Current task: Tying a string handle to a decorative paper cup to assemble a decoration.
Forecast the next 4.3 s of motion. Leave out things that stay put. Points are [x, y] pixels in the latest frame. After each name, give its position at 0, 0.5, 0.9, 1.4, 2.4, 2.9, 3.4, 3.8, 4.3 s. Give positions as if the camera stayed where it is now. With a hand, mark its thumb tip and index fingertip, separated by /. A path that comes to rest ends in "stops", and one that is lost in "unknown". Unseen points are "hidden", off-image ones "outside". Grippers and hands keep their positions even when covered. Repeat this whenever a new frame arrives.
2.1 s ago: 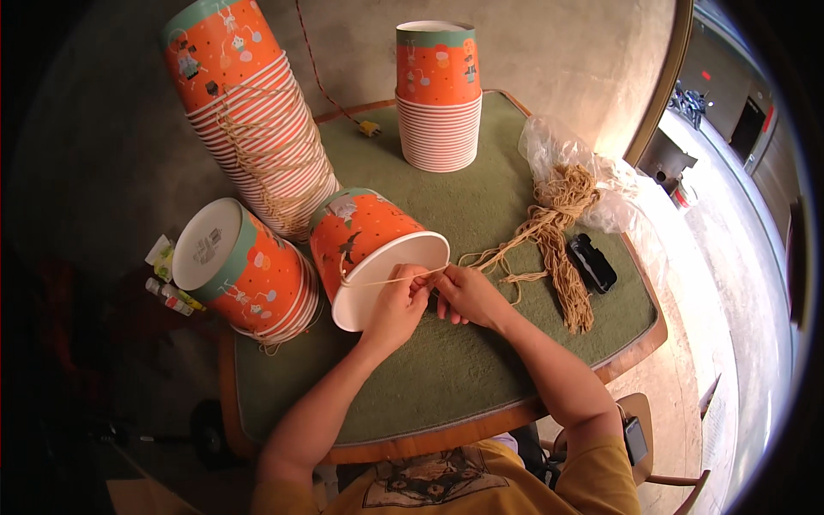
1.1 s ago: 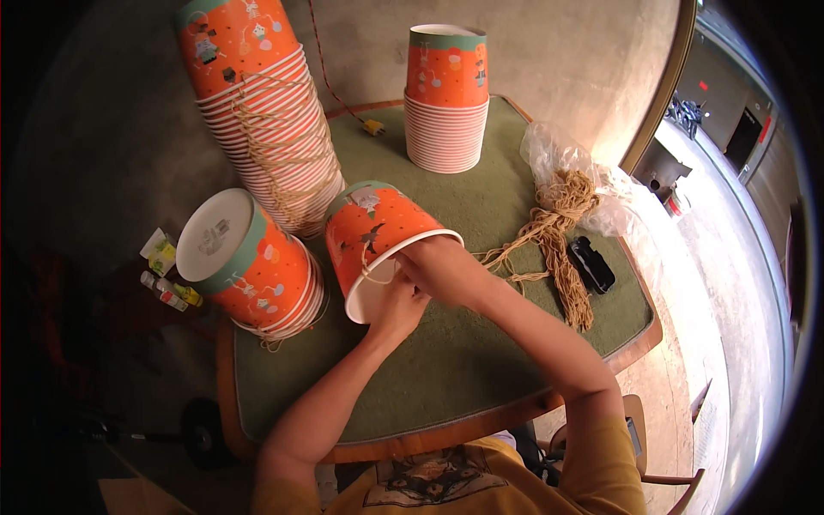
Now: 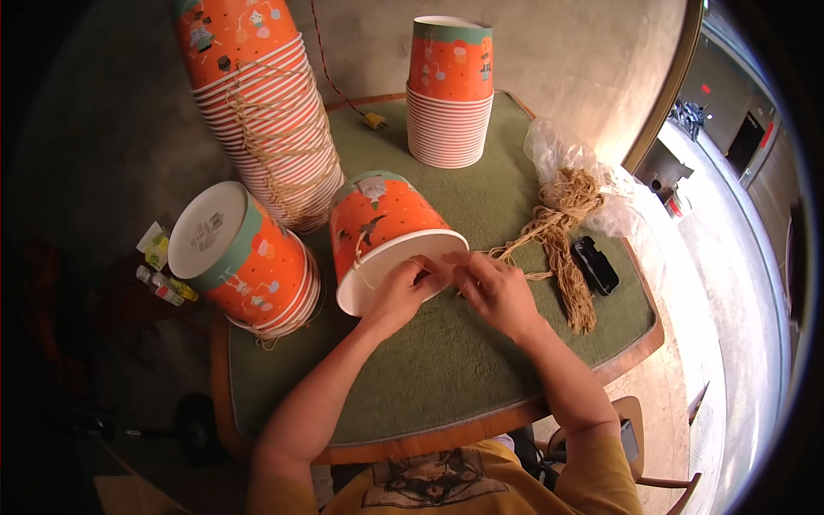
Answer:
left hand: [444, 274]/[439, 275] [435, 277]/[437, 278] [433, 275]/[436, 278] [433, 284]/[435, 279] [429, 283]/[424, 274] [430, 285]/[425, 277] [422, 277]/[415, 273] stops
right hand: [461, 277]/[452, 258] [450, 287]/[454, 278] [449, 290]/[449, 285] [451, 291]/[446, 283] [445, 285]/[444, 278] [443, 286]/[450, 279] [448, 294]/[453, 283] [449, 293]/[457, 285] [451, 297]/[458, 288]

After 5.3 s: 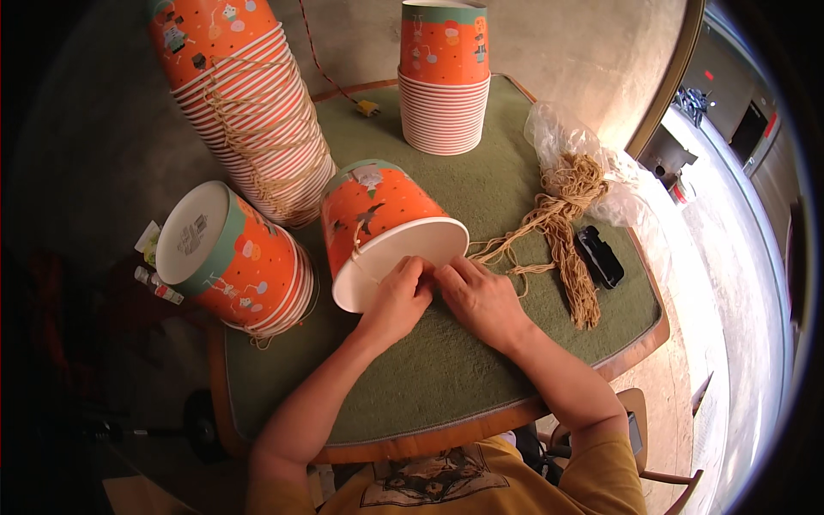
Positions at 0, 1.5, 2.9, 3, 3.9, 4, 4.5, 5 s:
orange decorated paper cup: [388, 233] [389, 230] [375, 234] [375, 234] [386, 225] [384, 226] [380, 227] [371, 229]
tan twine string handle: [371, 277] [370, 262] [373, 263] [374, 262] [395, 250] [393, 251] [383, 255] [371, 257]
left hand: [430, 283]/[426, 273] [406, 303]/[412, 291] [407, 286]/[399, 278] [408, 287]/[399, 277] [407, 292]/[410, 278] [407, 292]/[409, 279] [406, 290]/[401, 283] [404, 288]/[397, 285]
right hand: [449, 289]/[445, 277] [426, 309]/[420, 279] [421, 290]/[425, 282] [420, 290]/[425, 283] [423, 290]/[428, 285] [422, 290]/[428, 286] [421, 291]/[426, 284] [418, 297]/[422, 281]

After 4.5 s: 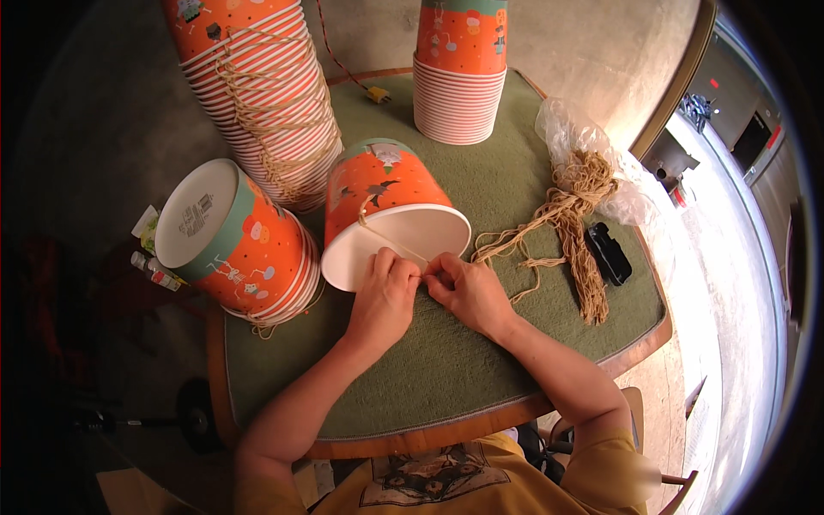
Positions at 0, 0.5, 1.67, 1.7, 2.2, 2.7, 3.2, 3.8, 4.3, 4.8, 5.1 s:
right hand: [431, 282]/[436, 275] [428, 287]/[432, 271] [425, 277]/[428, 269] [425, 276]/[427, 269] [420, 268]/[420, 273] stops

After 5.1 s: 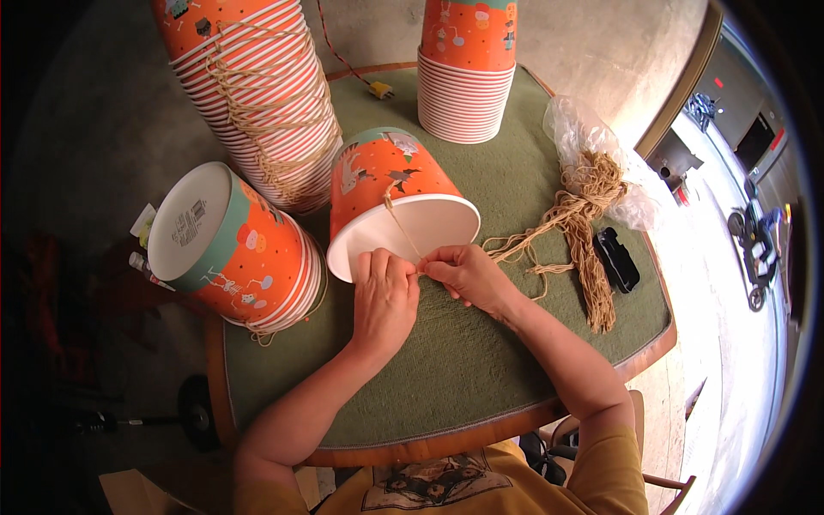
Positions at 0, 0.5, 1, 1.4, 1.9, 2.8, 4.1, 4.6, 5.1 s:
orange decorated paper cup: [397, 203] [393, 203] [391, 205] [390, 204] [387, 203] [368, 208] [396, 226] [403, 224] [414, 219]
tan twine string handle: [404, 234] [399, 234] [392, 239] [392, 237] [387, 244] [363, 249] [400, 272] [401, 276] [406, 269]
left hand: [409, 275]/[407, 271] [411, 277]/[407, 270] [401, 281]/[399, 266] [409, 282]/[412, 261] [412, 274]/[410, 267] [400, 265]/[399, 260] [443, 267]/[440, 264] [453, 269]/[454, 265] [464, 271]/[456, 260]
right hand: [425, 266]/[418, 275] [425, 270]/[421, 274] [434, 274]/[431, 273] [433, 276]/[431, 274] [444, 265]/[443, 257] [431, 282]/[427, 261] [465, 298]/[454, 272] [474, 296]/[467, 275] [474, 279]/[459, 258]

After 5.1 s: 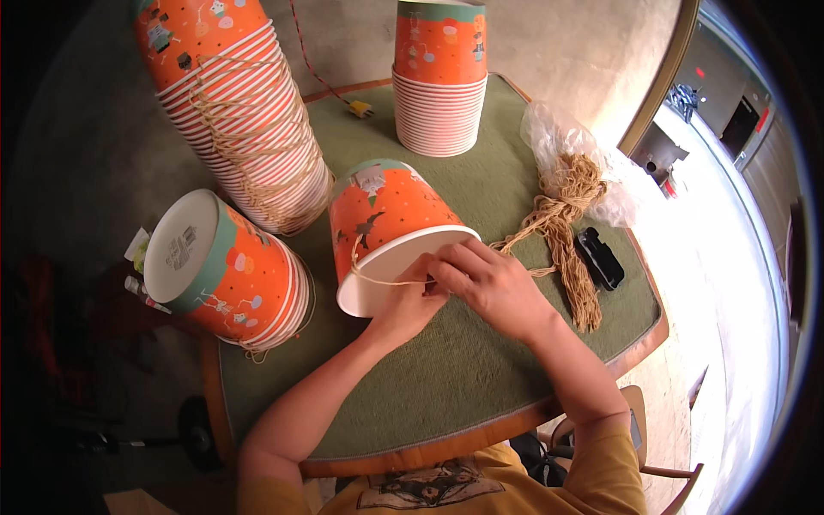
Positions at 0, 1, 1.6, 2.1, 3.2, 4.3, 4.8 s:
tan twine string handle: [390, 283] [395, 281] [395, 283] [393, 278] [407, 276] [399, 265] [387, 273]
left hand: [447, 282]/[440, 272] [440, 274]/[436, 270] [437, 275]/[431, 273] [435, 273]/[437, 274] [443, 286]/[443, 276] [434, 283]/[433, 276] [427, 288]/[430, 279]
right hand: [455, 289]/[439, 270] [458, 288]/[459, 278] [461, 290]/[460, 279] [461, 292]/[465, 285] [460, 290]/[464, 284] [448, 299]/[448, 278] [446, 303]/[440, 282]

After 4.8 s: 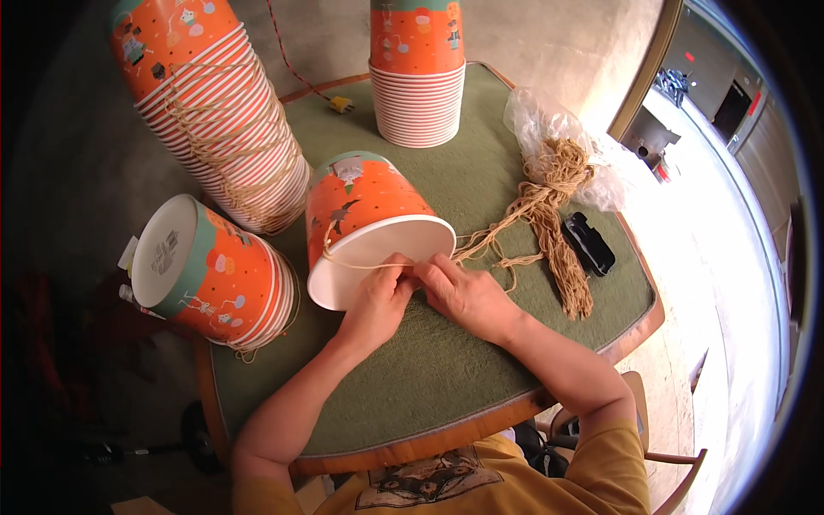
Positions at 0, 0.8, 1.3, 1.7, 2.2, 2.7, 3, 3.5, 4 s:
tan twine string handle: [369, 267] [373, 265] [385, 260] [381, 253] [376, 248] [363, 260] [355, 269] [365, 260] [365, 261]
left hand: [411, 280]/[413, 271] [409, 275]/[409, 274] [410, 281]/[409, 269] [409, 281]/[414, 270] [407, 281]/[408, 272] [402, 278]/[395, 276] [399, 277]/[397, 281] [401, 276]/[394, 284] [403, 279]/[398, 279]
right hand: [431, 295]/[423, 273] [424, 290]/[427, 277] [423, 283]/[428, 278] [422, 282]/[425, 274] [419, 281]/[422, 275] [416, 289]/[421, 276] stops

